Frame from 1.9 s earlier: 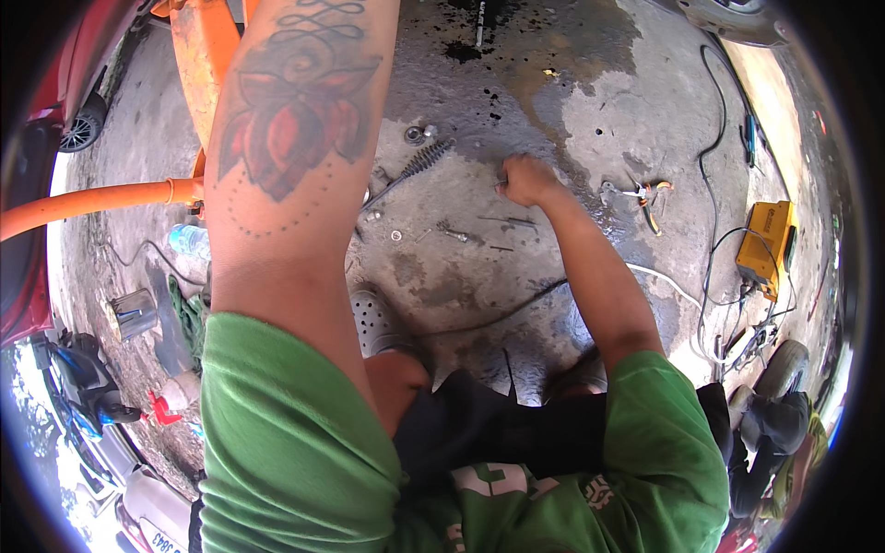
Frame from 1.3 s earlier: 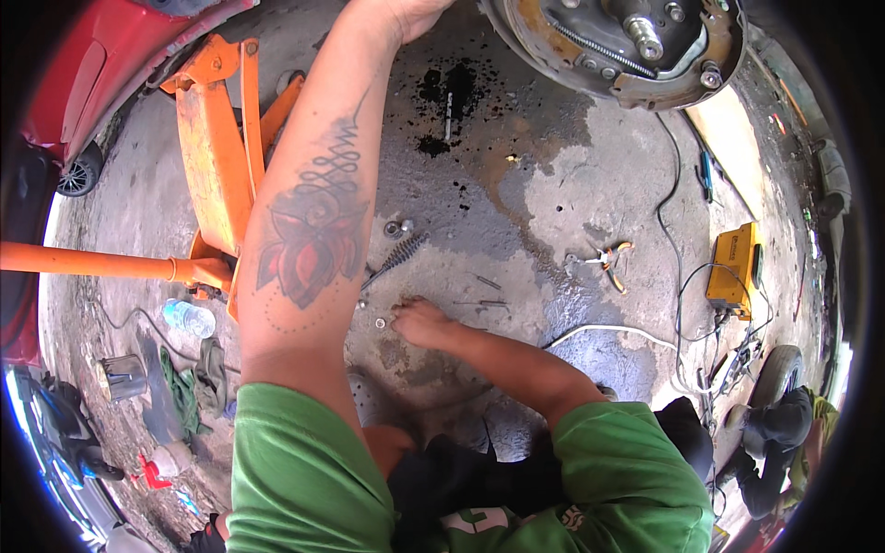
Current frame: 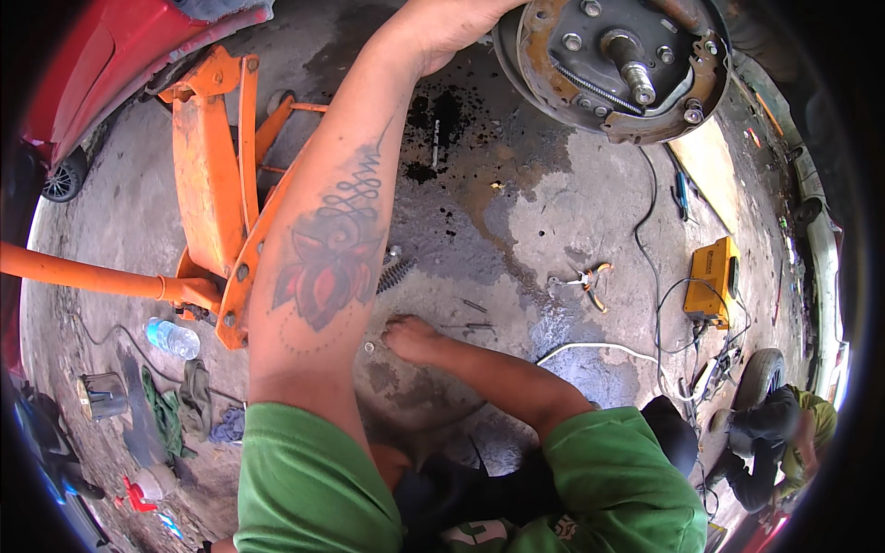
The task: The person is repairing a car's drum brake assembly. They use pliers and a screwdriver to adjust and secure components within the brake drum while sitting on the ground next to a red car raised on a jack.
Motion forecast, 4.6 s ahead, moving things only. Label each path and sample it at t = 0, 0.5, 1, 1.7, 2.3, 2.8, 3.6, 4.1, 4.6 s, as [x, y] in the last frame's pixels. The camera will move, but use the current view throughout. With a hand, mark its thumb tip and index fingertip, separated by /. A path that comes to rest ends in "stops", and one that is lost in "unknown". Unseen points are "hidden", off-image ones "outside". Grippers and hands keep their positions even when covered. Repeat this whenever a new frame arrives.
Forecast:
thin metal hold-down pin: hidden [381, 321] [527, 236] hidden hidden hidden hidden hidden hidden
left hand: outside outside outside/[546, 7] [576, 0]/[544, 8] outside/[531, 16] outside/[537, 7] outside stops
right hand: [393, 343]/[391, 341] [395, 339]/[387, 325] [544, 238]/[534, 226] outside outside outside outside outside outside

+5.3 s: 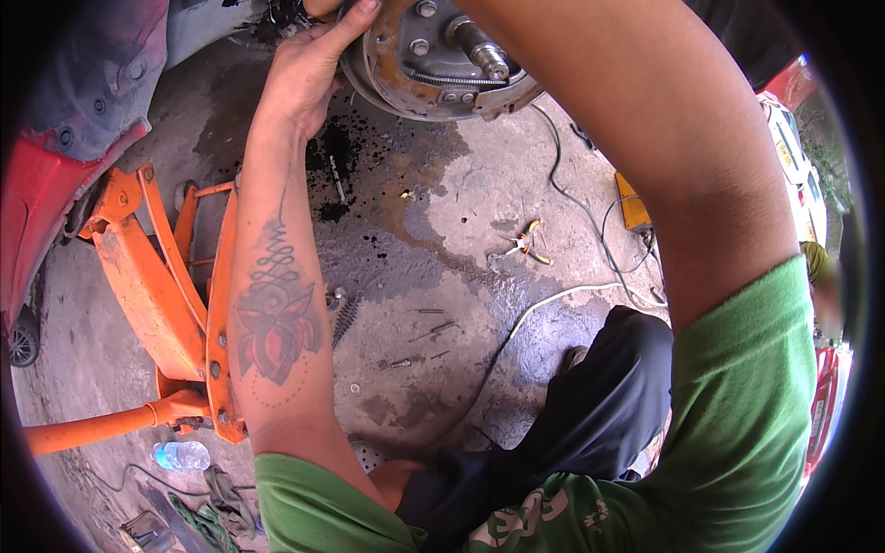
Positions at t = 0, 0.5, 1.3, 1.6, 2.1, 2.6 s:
left hand: [358, 8]/[354, 20] [356, 8]/[351, 21] [371, 11]/[366, 29] [377, 12]/[368, 31] [359, 7]/[362, 31] [386, 8]/[367, 34]
right hand: [359, 9]/[370, 2] [356, 7]/[367, 1] [345, 6]/outside [328, 0]/outside [399, 140]/[386, 160] [433, 96]/[397, 104]

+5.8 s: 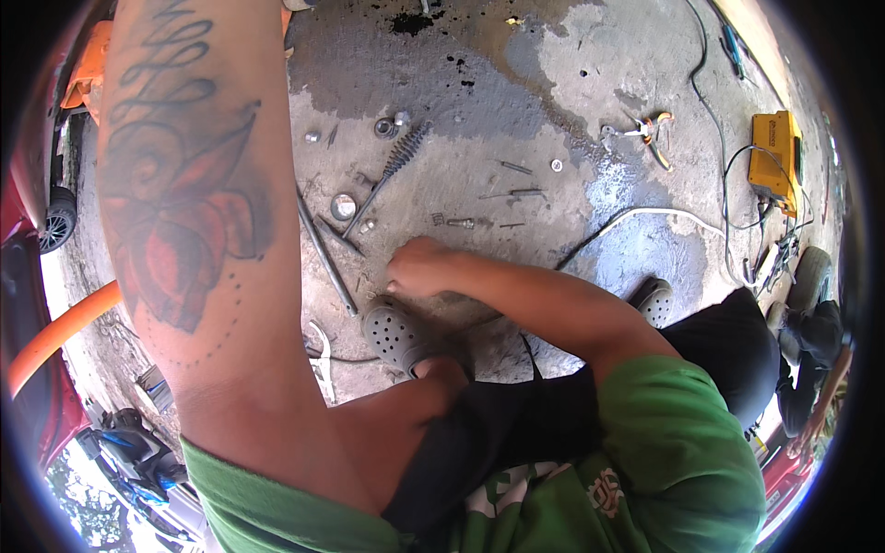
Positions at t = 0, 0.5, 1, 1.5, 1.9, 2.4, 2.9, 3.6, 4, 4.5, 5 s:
small hold-down coil spring: [438, 218] [428, 203] hidden hidden hidden hidden hidden hidden hidden hidden hidden
round metal spring retainer cap: [556, 165] [556, 165] [556, 165] hidden hidden hidden [545, 166] outside hidden hidden hidden
right hand: [409, 283]/[408, 278] [424, 208]/[420, 190] unknown

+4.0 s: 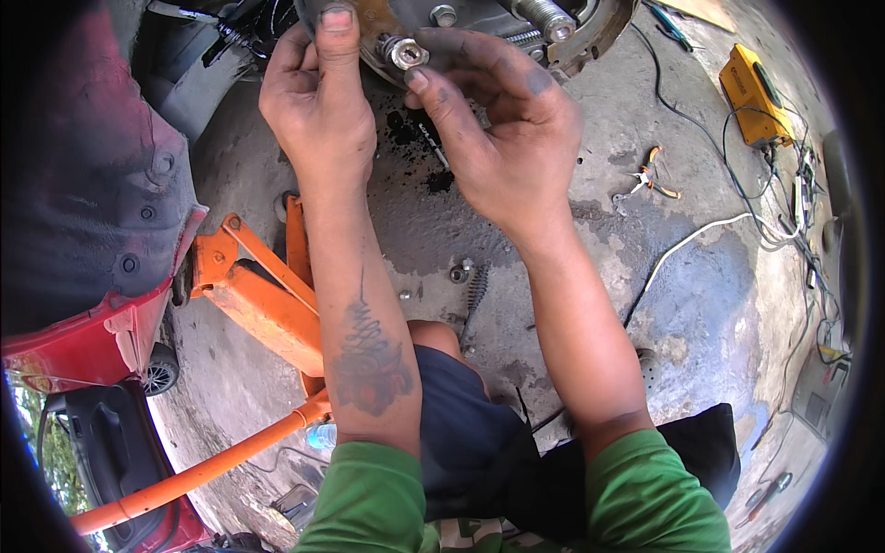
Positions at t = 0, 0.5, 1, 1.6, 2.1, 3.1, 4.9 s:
left hand: [327, 18]/[339, 24] [315, 20]/[341, 33] [315, 21]/[343, 28] [329, 15]/[355, 26] [328, 15]/[353, 30] [314, 23]/[335, 28] [305, 42]/[297, 21]
right hand: [415, 84]/[424, 53] [418, 87]/[431, 52] [403, 79]/[415, 40] [396, 81]/[408, 49] [397, 75]/[412, 44] [409, 68]/[411, 44] [422, 61]/[425, 45]

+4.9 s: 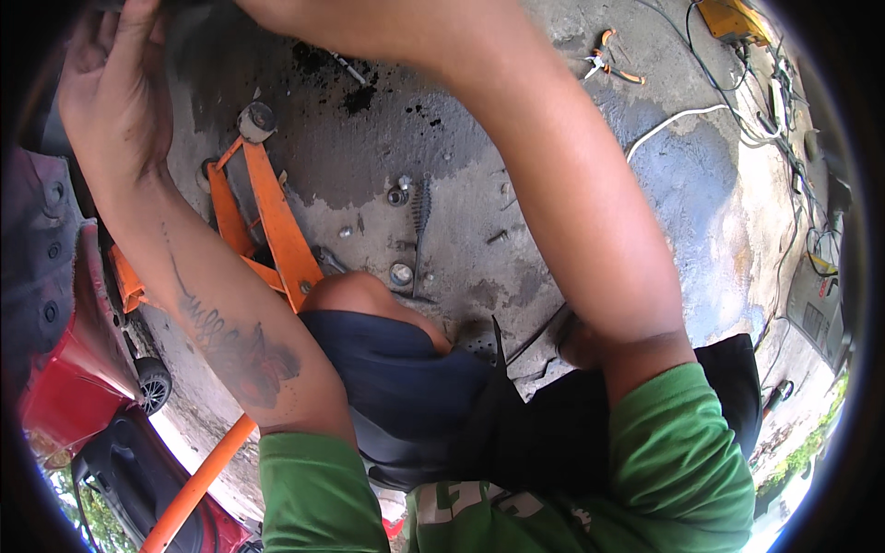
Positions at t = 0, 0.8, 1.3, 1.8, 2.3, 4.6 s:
orange and black needle-nose pliers: [603, 62] [603, 62] [603, 62] [603, 62] [603, 62] [822, 240]
right hand: outside [689, 392]/[691, 387] [544, 413]/[545, 409] [550, 429]/[550, 429] [664, 193]/[672, 164] [803, 419]/[831, 314]

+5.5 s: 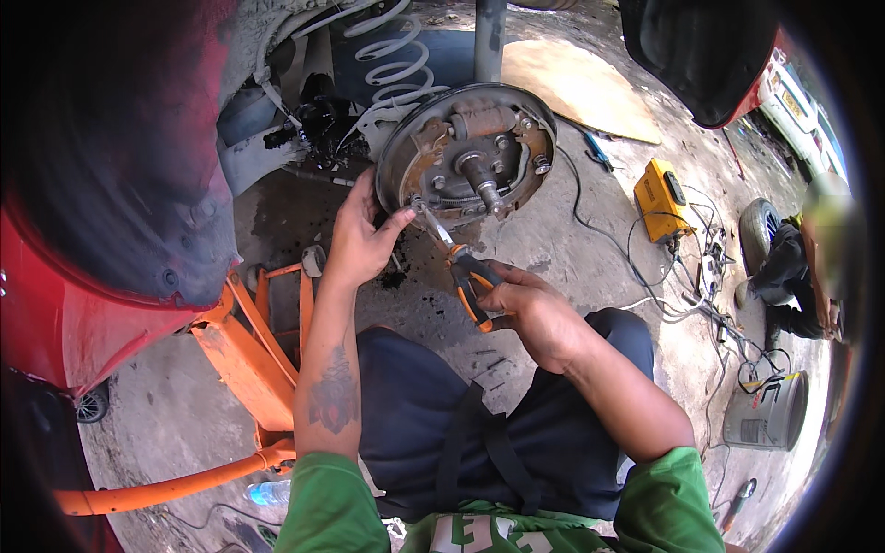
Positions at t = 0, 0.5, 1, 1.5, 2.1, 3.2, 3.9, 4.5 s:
orange and black needle-nose pliers: [459, 260] [458, 260] [455, 255] [459, 247] [458, 251] [482, 268] [478, 375] hidden
left hand: [411, 210]/[391, 164] [415, 210]/[396, 165] [418, 210]/[399, 162] [419, 208]/[398, 161] [409, 197]/[402, 163] [425, 196]/[412, 158] [421, 198]/[405, 160] [428, 200]/[404, 160]
right hand: [483, 296]/[472, 277] [483, 305]/[466, 279] [468, 289]/[458, 281] [475, 283]/[459, 253] [470, 289]/[457, 258] [516, 285]/[489, 264] [463, 339]/[460, 326] [392, 378]/[398, 362]

